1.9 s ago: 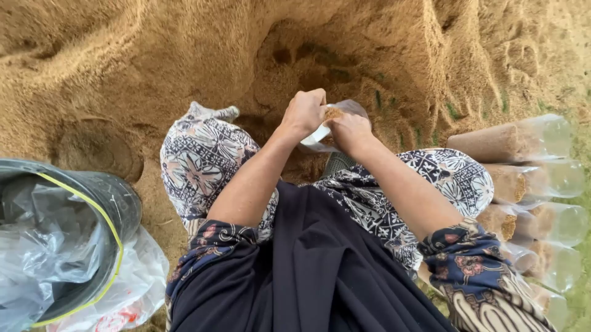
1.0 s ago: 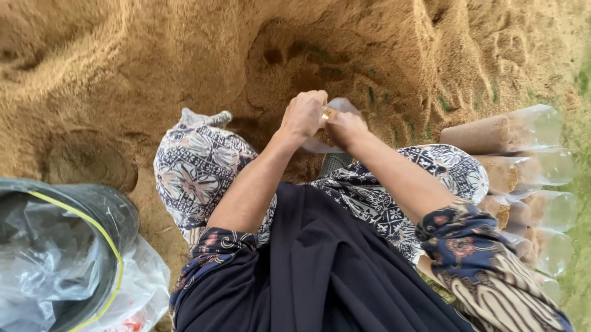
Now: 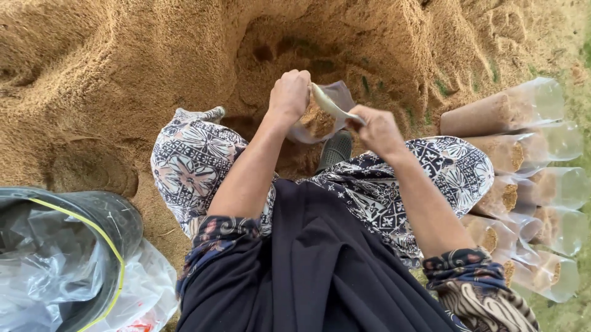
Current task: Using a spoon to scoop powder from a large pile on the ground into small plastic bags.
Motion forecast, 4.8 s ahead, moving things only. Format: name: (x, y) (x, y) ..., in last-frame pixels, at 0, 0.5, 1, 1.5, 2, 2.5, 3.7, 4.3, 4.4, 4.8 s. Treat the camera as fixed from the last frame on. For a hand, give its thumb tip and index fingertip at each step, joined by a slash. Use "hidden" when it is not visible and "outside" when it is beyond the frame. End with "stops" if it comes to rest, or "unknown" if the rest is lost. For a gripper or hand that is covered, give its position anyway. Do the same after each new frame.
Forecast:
white plastic spoon: (333, 105) (334, 100) (337, 114) (334, 118) (351, 73) (283, 87) (354, 82) (355, 59) (394, 2) outside
clear plastic bag of powder: (319, 116) (322, 119) (331, 114) (332, 117) (331, 115) (306, 97) (332, 116) (330, 102) (334, 102) (339, 94)
left hand: (305, 87)/(304, 89) (301, 113)/(295, 100) (304, 101)/(308, 91) (315, 102)/(315, 101) (310, 111)/(314, 109) (305, 110)/(309, 99) (308, 98)/(315, 94) (319, 85)/(322, 80) (315, 92)/(321, 80) (318, 93)/(328, 75)
right hand: (349, 127)/(343, 127) (364, 108)/(350, 108) (362, 118)/(353, 120) (360, 121)/(353, 124) (369, 75)/(364, 68) (289, 88)/(286, 84) (380, 92)/(369, 81) (398, 65)/(381, 57) (425, 14)/outside outside

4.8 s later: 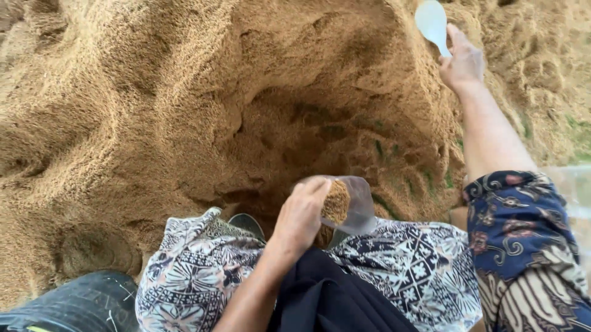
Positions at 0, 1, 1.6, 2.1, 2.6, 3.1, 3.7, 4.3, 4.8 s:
white plastic spoon: (433, 27) (329, 106) (328, 115) (328, 124) (357, 196) (353, 184) (344, 142) (301, 125) (351, 166)
clear plastic bag of powder: (342, 203) (337, 192) (338, 195) (342, 206) (336, 215) (336, 211) (341, 204) stops
left hand: (319, 202)/(329, 181) (318, 198)/(333, 177) (319, 200)/(332, 178) (316, 204)/(329, 184) (307, 205)/(323, 185) (317, 211)/(329, 188) (320, 215)/(330, 197) (321, 207)/(334, 187) (309, 203)/(321, 182)
right hand: (449, 59)/(448, 22) (366, 111)/(347, 104) (340, 124)/(343, 110) (346, 140)/(335, 121) (398, 215)/(373, 200) (386, 179)/(378, 177) (355, 144)/(350, 138) (309, 134)/(306, 124) (386, 177)/(372, 166)

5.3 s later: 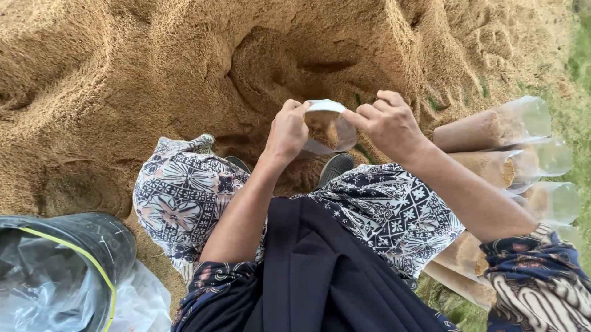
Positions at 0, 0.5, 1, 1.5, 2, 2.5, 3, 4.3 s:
white plastic spoon: (327, 106) (373, 82) (301, 77) (304, 64) (343, 108) (334, 119) (311, 142) (306, 120)
clear plastic bag of powder: (328, 129) (322, 130) (310, 109) (322, 124) (318, 124) (320, 129) (318, 119) (313, 130)
left hand: (302, 121)/(309, 103) (304, 132)/(316, 118) (307, 125)/(318, 104) (304, 119)/(314, 115) (292, 116)/(298, 89) (309, 118)/(298, 131) (308, 127)/(304, 129) (298, 109)/(302, 109)
right hand: (363, 113)/(347, 110) (393, 87)/(385, 81) (304, 80)/(300, 72) (331, 76)/(325, 65) (374, 106)/(366, 98) (362, 111)/(359, 106) (323, 130)/(328, 132) (321, 116)/(321, 114)

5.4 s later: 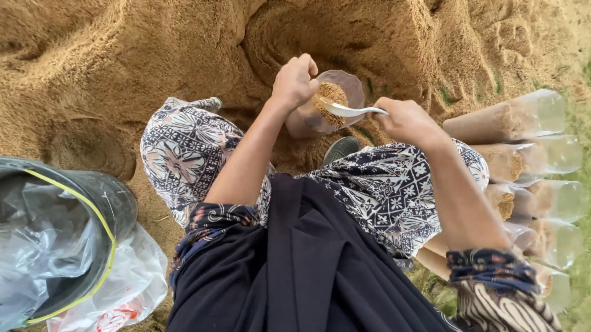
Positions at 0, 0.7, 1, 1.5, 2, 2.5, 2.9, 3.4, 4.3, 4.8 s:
white plastic spoon: (349, 110) (346, 96) (336, 94) (347, 104) (312, 98) (314, 103) (327, 88) (316, 98) (340, 100) (344, 95)
clear plastic bag of powder: (327, 103) (326, 110) (323, 120) (326, 102) (318, 106) (326, 95) (321, 107) (325, 94) (322, 104) (326, 106)
left hand: (309, 83)/(311, 76) (296, 85)/(299, 92) (302, 109)/(296, 108) (312, 87)/(304, 80) (312, 87)/(310, 88) (312, 87)/(310, 88) (310, 82)/(311, 80) (313, 80)/(314, 80) (324, 74)/(324, 79) (302, 94)/(299, 98)
right hand: (381, 115)/(377, 119) (365, 112)/(357, 115) (353, 115)/(349, 116) (378, 102)/(369, 101) (328, 92)/(326, 100) (326, 112)/(324, 111) (349, 101)/(346, 97) (317, 106)/(325, 110) (349, 128)/(336, 122) (361, 106)/(359, 109)

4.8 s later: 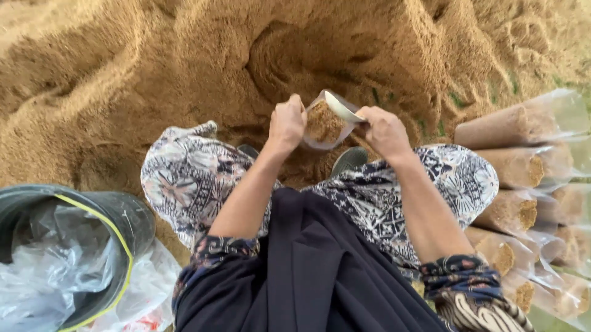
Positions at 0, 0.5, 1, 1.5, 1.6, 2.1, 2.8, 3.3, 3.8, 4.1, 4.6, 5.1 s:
white plastic spoon: (343, 110) (333, 111) (339, 106) (333, 119) (343, 116) (364, 99) (304, 77) (324, 57) (343, 104) (345, 77) (365, 76) (302, 72)
clear plastic bag of powder: (326, 122) (328, 118) (332, 117) (332, 113) (334, 112) (332, 117) (326, 113) (333, 118) (329, 122) (328, 121) (326, 124) (323, 116)
left hand: (302, 112)/(300, 116) (303, 109)/(301, 110) (312, 113)/(308, 114) (310, 108)/(307, 107) (310, 110)/(307, 109) (318, 120)/(311, 101) (315, 117)/(308, 102) (316, 116)/(310, 101) (306, 108)/(305, 98) (309, 109)/(306, 96) (316, 120)/(310, 101) (318, 117)/(315, 98)
right hand: (360, 119)/(358, 123) (361, 112)/(359, 114) (362, 111)/(359, 114) (356, 126)/(349, 124) (371, 113)/(359, 114) (380, 100)/(376, 96) (302, 78)/(305, 71) (345, 68)/(341, 54) (368, 109)/(355, 102) (386, 80)/(372, 73) (382, 88)/(378, 80) (303, 77)/(301, 71)

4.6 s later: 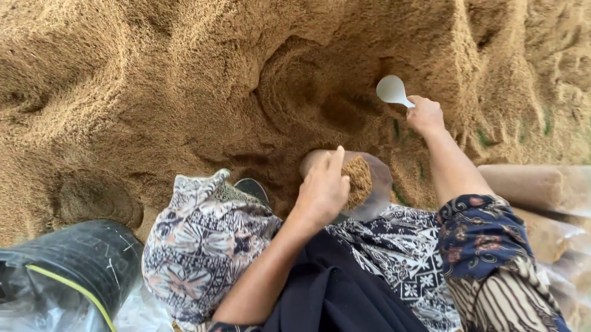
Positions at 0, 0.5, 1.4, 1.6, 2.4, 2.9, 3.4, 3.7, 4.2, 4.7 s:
white plastic spoon: (394, 92) (325, 88) (380, 170) (370, 169) (346, 126) (312, 101) (358, 110) (384, 161) (374, 179) (360, 198)
clear plastic bag of powder: (356, 182) (352, 171) (353, 177) (354, 168) (348, 178) (341, 173) (358, 175) (348, 177) (354, 174) (355, 170)
left hand: (345, 178)/(339, 148) (347, 173)/(344, 144) (332, 179)/(322, 138) (333, 180)/(324, 138) (335, 190)/(337, 147) (336, 187)/(339, 153) (327, 182)/(334, 148) (329, 168)/(323, 148) (338, 168)/(321, 168) (326, 168)/(322, 168)
right hand: (411, 110)/(408, 99) (326, 95)/(324, 85) (414, 191)/(399, 172) (412, 186)/(397, 177) (360, 135)/(355, 127) (314, 105)/(313, 96) (388, 132)/(380, 117) (422, 184)/(413, 168) (412, 194)/(402, 191) (394, 219)/(384, 202)

